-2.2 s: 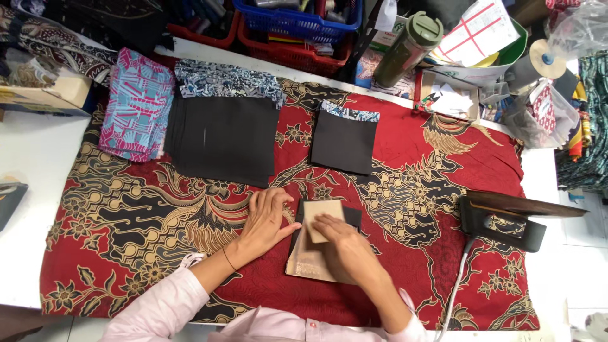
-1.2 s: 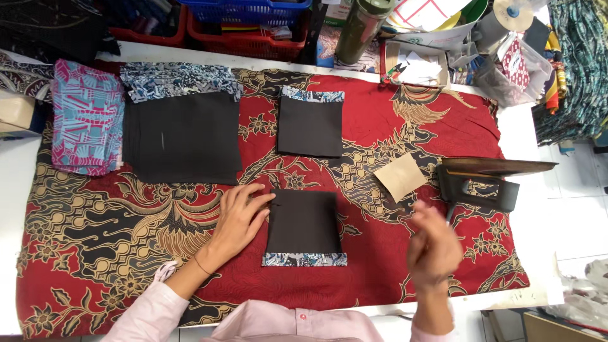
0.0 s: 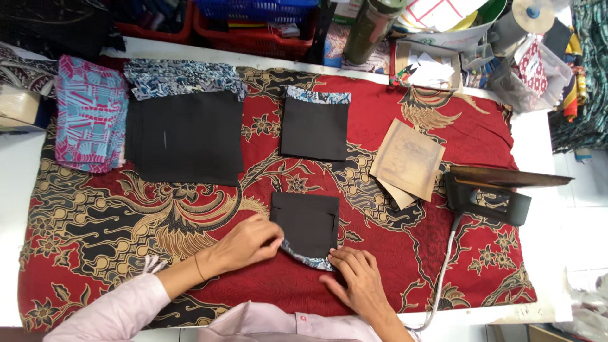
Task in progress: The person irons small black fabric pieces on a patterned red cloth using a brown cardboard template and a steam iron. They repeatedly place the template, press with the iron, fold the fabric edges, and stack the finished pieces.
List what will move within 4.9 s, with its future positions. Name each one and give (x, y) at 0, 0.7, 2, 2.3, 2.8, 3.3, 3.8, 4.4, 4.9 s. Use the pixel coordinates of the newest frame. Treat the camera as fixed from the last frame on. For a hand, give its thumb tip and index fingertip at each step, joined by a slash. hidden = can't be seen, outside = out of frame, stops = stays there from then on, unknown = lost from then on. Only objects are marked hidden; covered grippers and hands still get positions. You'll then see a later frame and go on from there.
steam iron: (494, 193) (494, 193) (494, 193) (494, 193) (494, 193) (488, 179) (397, 214) (324, 227) (342, 233)
black fabric piece with patterned trim: (305, 228) (322, 120) (310, 120) stops
black fabric piece with patterned trim: (189, 131) (189, 131) (189, 131) (189, 131) (179, 129) (244, 154) (291, 208) (268, 196) (270, 195)
left hand: (278, 247)/(278, 241) (294, 83)/(294, 88) (311, 112)/(308, 83) (299, 104)/(300, 77) (212, 71)/(212, 69) (262, 119)/(266, 112) (292, 162)/(286, 152) (242, 181)/(229, 151) (244, 177)/(238, 163)
right hand: (324, 278)/(331, 257) (353, 92)/(352, 96) (319, 109)/(331, 84) (321, 110)/(337, 79) (440, 205)/(453, 196) (482, 188)/(502, 186) (394, 220)/(416, 213) (297, 239)/(320, 228) (316, 243)/(329, 227)

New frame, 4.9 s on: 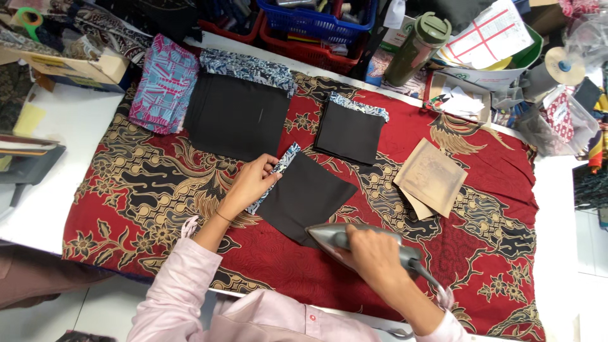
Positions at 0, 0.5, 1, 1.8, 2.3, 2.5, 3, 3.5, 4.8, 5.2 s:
large brown cardboard template: (430, 178) (430, 178) (430, 178) (395, 200) (313, 230) stops
steam iron: (362, 247) (543, 233) (526, 239) stops
black fabric piece with patterned trim: (302, 195) (321, 163) (329, 208) (321, 228) (314, 228) (314, 228) (314, 228) (314, 228) (318, 224) (319, 226)
left hand: (280, 175)/(276, 163) (322, 158)/(321, 150) (339, 254)/(338, 250) (306, 235)/(311, 227) (283, 246)/(291, 195) (279, 255)/(291, 195) (281, 261)/(296, 198) (284, 261)/(296, 201) (304, 266)/(330, 231) (324, 265)/(356, 245)
right hand: (338, 248)/(352, 236) (558, 239)/(556, 238) (448, 240)/(463, 227) (423, 258)/(424, 243) (339, 277)/(332, 263) (337, 278)/(331, 266) (338, 274)/(339, 259) (338, 273)/(340, 257) (341, 269)/(350, 250) (340, 274)/(355, 272)

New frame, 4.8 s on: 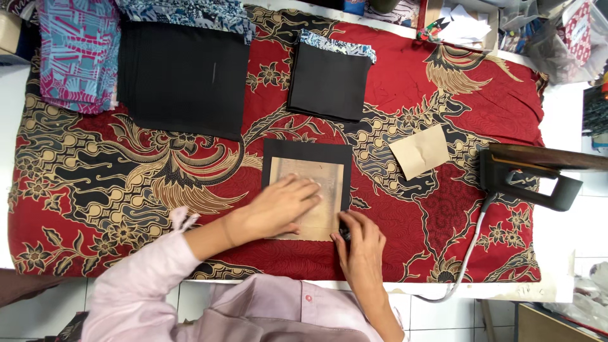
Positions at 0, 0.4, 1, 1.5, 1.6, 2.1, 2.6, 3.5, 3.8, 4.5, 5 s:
small tan cardboard piece: (420, 152) (420, 152) (420, 152) (420, 152) (420, 152) (420, 152) (420, 152) (420, 152) (420, 152) (420, 152) (398, 167)
steam iron: (532, 173) (532, 173) (532, 173) (504, 196) (442, 228) (360, 247) (357, 227) (351, 216) (362, 241) (524, 175) (524, 175)
left hand: (296, 232)/(320, 194) (317, 228)/(350, 204) (315, 235)/(343, 220) (316, 237)/(341, 217) (317, 238)/(340, 218) (313, 232)/(330, 208) (305, 226)/(322, 180) (305, 226)/(328, 178) (303, 223)/(335, 180) stops
right hand: (335, 235)/(344, 213) (335, 237)/(350, 233) (419, 223)/(445, 217) (510, 203)/(514, 200) (462, 223)/(467, 219) (362, 243)/(383, 248) (361, 214)/(380, 223) (358, 201)/(377, 207) (372, 232)/(392, 231) (475, 197)/(486, 195) (408, 194)/(403, 161)

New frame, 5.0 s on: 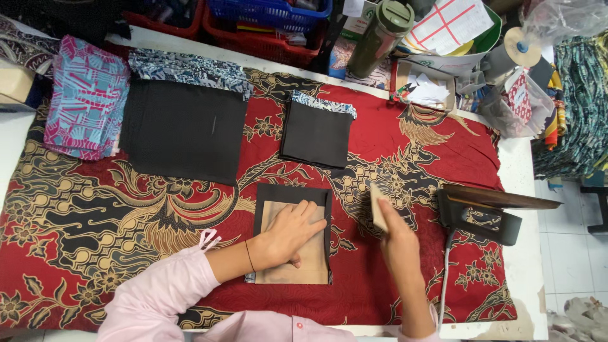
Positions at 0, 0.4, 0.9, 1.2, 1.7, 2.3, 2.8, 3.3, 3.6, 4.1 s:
small tan cardboard piece: (379, 207) (329, 236) (323, 200) (387, 180) (389, 186) stops
steam iron: (486, 212) (486, 212) (486, 212) (486, 212) (486, 212) (486, 212) (486, 212) (477, 202) (426, 229) (296, 301)
black fabric piece with patterned trim: (292, 232) (292, 232) (292, 232) (292, 232) (292, 232) (284, 232) (290, 233) (293, 237) (289, 241) (284, 245)
left hand: (293, 266)/(321, 222) (292, 267)/(318, 210) (293, 265)/(310, 201) (274, 253)/(292, 203) (242, 232)/(252, 208) (248, 270)/(252, 237) (257, 266)/(266, 228) (257, 263)/(265, 227) (258, 264)/(264, 227) (260, 256)/(265, 228)
right hand: (390, 232)/(382, 202) (345, 253)/(322, 226) (341, 215)/(323, 193) (378, 197)/(393, 167) (281, 263)/(279, 226) (280, 260)/(278, 226) (290, 258)/(291, 228) (467, 217)/(486, 214) (438, 233)/(443, 228) (299, 308)/(314, 290)

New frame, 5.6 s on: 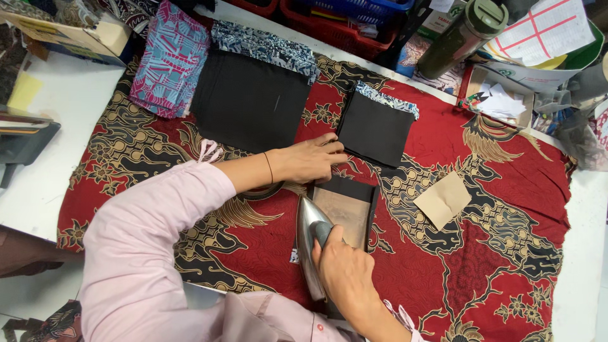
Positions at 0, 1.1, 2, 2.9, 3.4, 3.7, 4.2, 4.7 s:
small tan cardboard piece: (443, 200) (443, 200) (443, 200) (298, 209) (313, 197) (431, 183) (479, 209) (479, 209)
large brown cardboard template: (342, 217) (342, 217) (339, 232) (324, 238) (325, 241) (335, 229) (336, 234) (337, 234)
steam iron: (318, 245) (331, 215) (563, 246) stops
black fabric piece with patterned trim: (344, 209) (344, 209) (344, 209) (344, 209) (344, 209) (344, 209) (363, 227) (359, 223)
left hand: (318, 178)/(318, 179) (299, 233)/(305, 225) (325, 240)/(331, 235) (341, 268)/(338, 258) (342, 262)/(341, 253) (344, 249)/(347, 243) (353, 241)/(367, 229) (346, 245)/(365, 230)
right hand: (316, 242)/(336, 243) (332, 197)/(352, 199) (492, 262)/(506, 263) (316, 219)/(289, 207) (331, 209)/(307, 192) (424, 209)/(426, 179) (377, 208)/(386, 194) (379, 203)/(383, 195)

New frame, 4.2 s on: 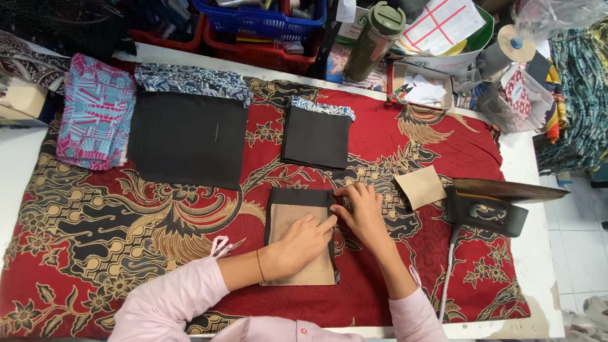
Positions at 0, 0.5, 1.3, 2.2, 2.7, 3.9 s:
steam iron: (493, 204) (493, 204) (493, 204) (485, 198) (359, 236) (368, 237)
black fabric piece with patterned trim: (300, 235) (295, 231) (299, 234) (295, 242) (283, 245) (250, 244)
left hand: (317, 245)/(328, 230) (312, 250)/(327, 231) (314, 251)/(322, 234) (316, 249)/(324, 234) (318, 252)/(321, 239) (270, 227)/(272, 210)
right hand: (333, 209)/(338, 193) (334, 203)/(336, 194) (339, 225)/(342, 204) (476, 208)/(489, 209) (347, 225)/(374, 219) (287, 197)/(286, 192)

